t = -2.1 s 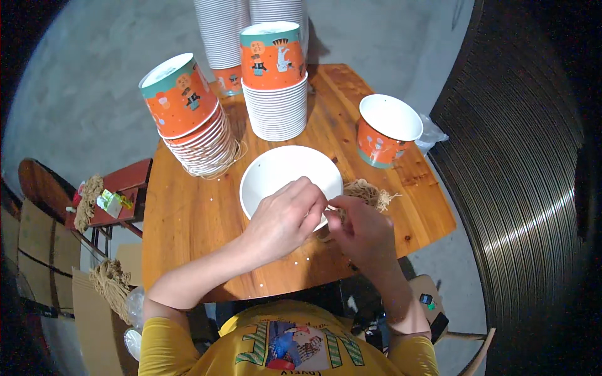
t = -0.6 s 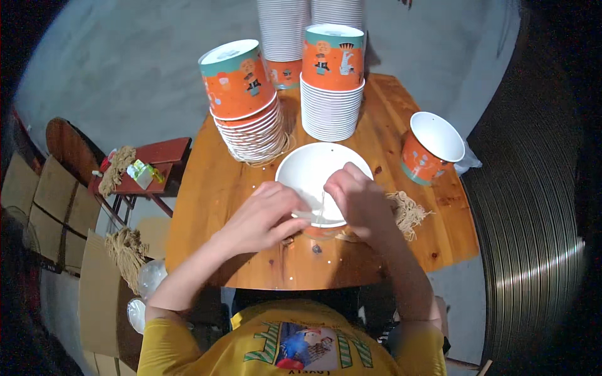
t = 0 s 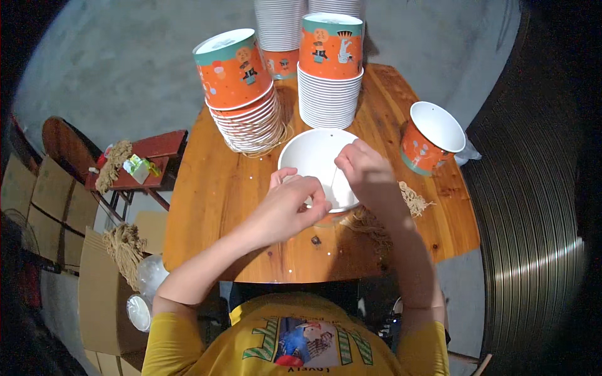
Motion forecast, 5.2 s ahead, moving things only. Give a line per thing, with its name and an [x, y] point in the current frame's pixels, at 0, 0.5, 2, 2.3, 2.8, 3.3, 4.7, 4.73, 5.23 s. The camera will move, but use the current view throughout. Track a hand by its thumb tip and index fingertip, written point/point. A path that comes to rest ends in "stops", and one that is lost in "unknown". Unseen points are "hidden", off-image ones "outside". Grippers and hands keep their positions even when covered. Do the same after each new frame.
orange paper bucket with white interior: [323, 174] [320, 170] [285, 189] [284, 185] [284, 185] [284, 185] [273, 181] stops
single twine string: [333, 180] [328, 179] [300, 177] [311, 183] [336, 180] [334, 186] [309, 185] stops
left hand: [325, 211]/[316, 202] [323, 219]/[320, 206] [231, 198]/[238, 189] [270, 204]/[269, 177] [326, 218]/[324, 214] [322, 203]/[333, 189] [293, 220]/[301, 192] [293, 220]/[301, 192] [301, 200]/[305, 192]
right hand: [344, 159]/[348, 161] [336, 165]/[341, 162] [422, 151]/[408, 156] [390, 163]/[375, 163] [377, 176]/[365, 181] [362, 189]/[357, 177] [316, 206]/[321, 204] stops

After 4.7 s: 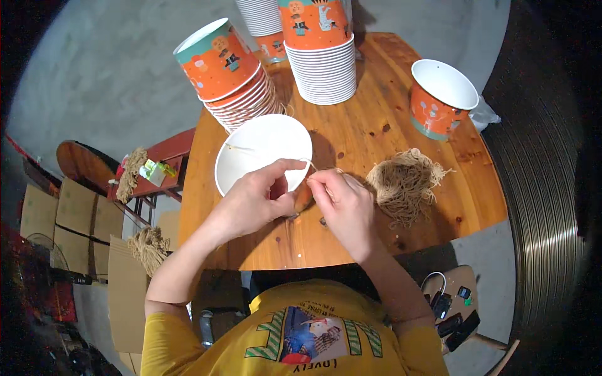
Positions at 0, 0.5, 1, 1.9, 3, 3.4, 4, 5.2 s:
single twine string: [305, 162] [306, 161] [304, 157] [306, 158] [317, 166] [314, 166] [322, 164] [325, 161]
left hand: [292, 200]/[299, 170] [297, 179]/[303, 170] [296, 171]/[293, 173] [302, 164]/[301, 159] [313, 164]/[315, 164] [312, 163]/[311, 163] [315, 159]/[318, 161] [316, 158]/[319, 158]
right hand: [315, 183]/[319, 180] [312, 181]/[321, 180] [312, 183]/[319, 176] [314, 178]/[317, 171] [422, 227]/[477, 155] [480, 227]/[555, 143] unknown

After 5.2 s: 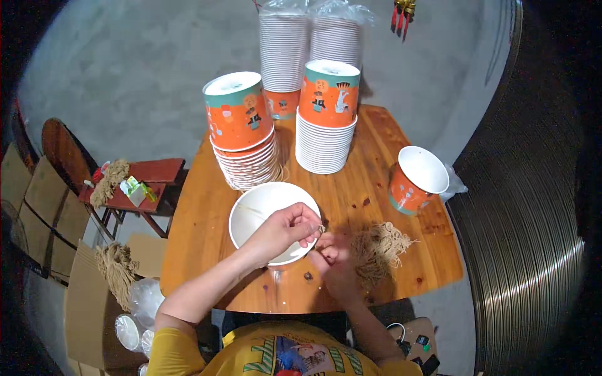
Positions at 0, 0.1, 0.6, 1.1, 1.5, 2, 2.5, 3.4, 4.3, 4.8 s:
single twine string: [321, 228] [321, 228] [326, 223] [314, 218] [321, 220] [325, 220] [326, 221] [321, 228] stops
right hand: [314, 254]/[317, 246] [313, 252]/[316, 249] [330, 232]/[331, 227] [322, 223]/[318, 220] [325, 216]/[321, 212] [329, 236]/[334, 226] [330, 237]/[335, 231] [325, 245]/[322, 239] [328, 237]/[331, 236] [326, 235]/[331, 237]

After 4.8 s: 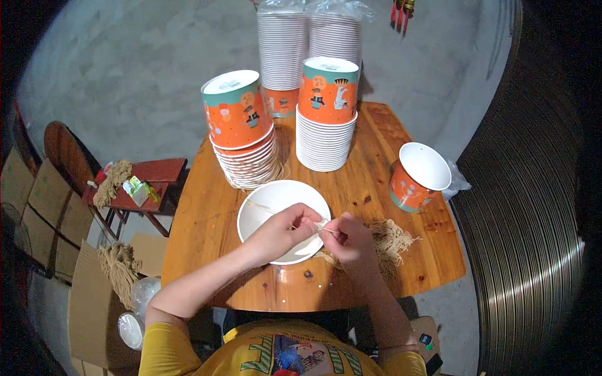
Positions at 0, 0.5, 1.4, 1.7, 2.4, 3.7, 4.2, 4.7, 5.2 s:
left hand: [313, 226]/[315, 221] [316, 238]/[315, 231] [317, 231]/[311, 228] [320, 232]/[315, 223] [321, 233]/[317, 217] [320, 232]/[318, 213] [320, 235]/[321, 217] stops
right hand: [324, 233]/[329, 235] [322, 234]/[330, 236] [327, 234]/[335, 237] [332, 232]/[338, 233] [337, 233]/[338, 232] [327, 234]/[329, 234] [327, 237]/[332, 233] [331, 228]/[329, 232] [331, 230]/[330, 232]

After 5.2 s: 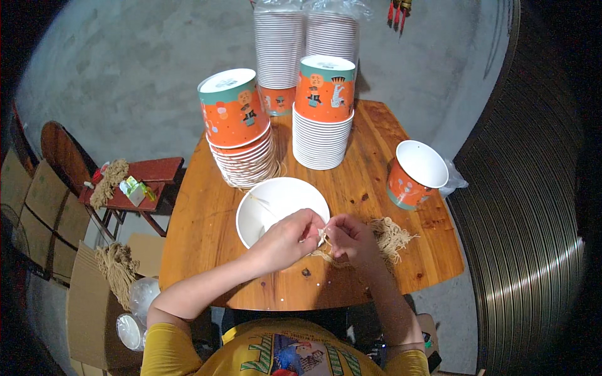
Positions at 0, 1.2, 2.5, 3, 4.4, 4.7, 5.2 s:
single twine string: [324, 232] [322, 232] [315, 235] [300, 227] [311, 224] [313, 218] [289, 183]
left hand: [316, 237]/[317, 227] [315, 230]/[314, 226] [310, 242]/[299, 233] [295, 250]/[289, 241] [289, 242]/[286, 243] [292, 253]/[289, 249] [264, 224]/[268, 213]
right hand: [329, 228]/[327, 230] [329, 238]/[332, 240] [342, 240]/[344, 232] [314, 231]/[314, 226] [325, 226]/[325, 226] [326, 222]/[326, 222] [314, 224]/[314, 219]

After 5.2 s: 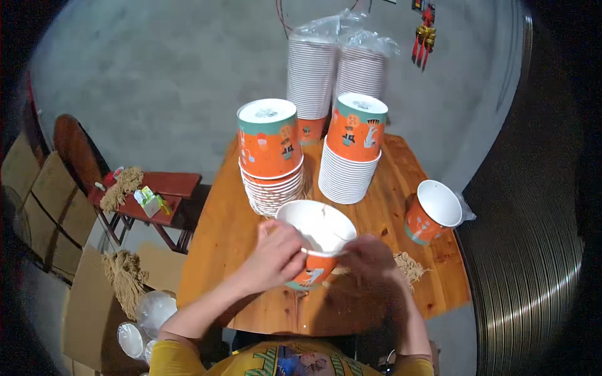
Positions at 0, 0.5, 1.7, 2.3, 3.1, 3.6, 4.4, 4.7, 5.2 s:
orange paper bucket with white interior: [314, 244] [264, 97] [271, 131] stops
orange paper bucket with white interior: [433, 212] [433, 212] [380, 221] [356, 221] stops
bundle of tan twine: [406, 270] [406, 270] [406, 270] [406, 270] [392, 270] [399, 267] [392, 280] [383, 277] [383, 277]
small bunch of twine strands: [353, 291] [353, 291] [353, 291] [342, 275] [288, 241] [356, 257] hidden hidden hidden
left hand: [300, 256]/[306, 247] [204, 247]/[204, 241] [315, 247]/[320, 236] [314, 257]/[312, 259] [239, 192]/[241, 195] [352, 246]/[348, 244] [368, 270]/[377, 246] [349, 285]/[357, 275] [360, 275]/[363, 275]
right hand: [343, 257]/[342, 252] [304, 122]/[309, 136] [394, 248]/[392, 235] [376, 260]/[378, 252] [347, 271]/[350, 273] [354, 257]/[351, 243] [390, 257]/[381, 260] [393, 264]/[396, 273] [407, 253]/[406, 261]

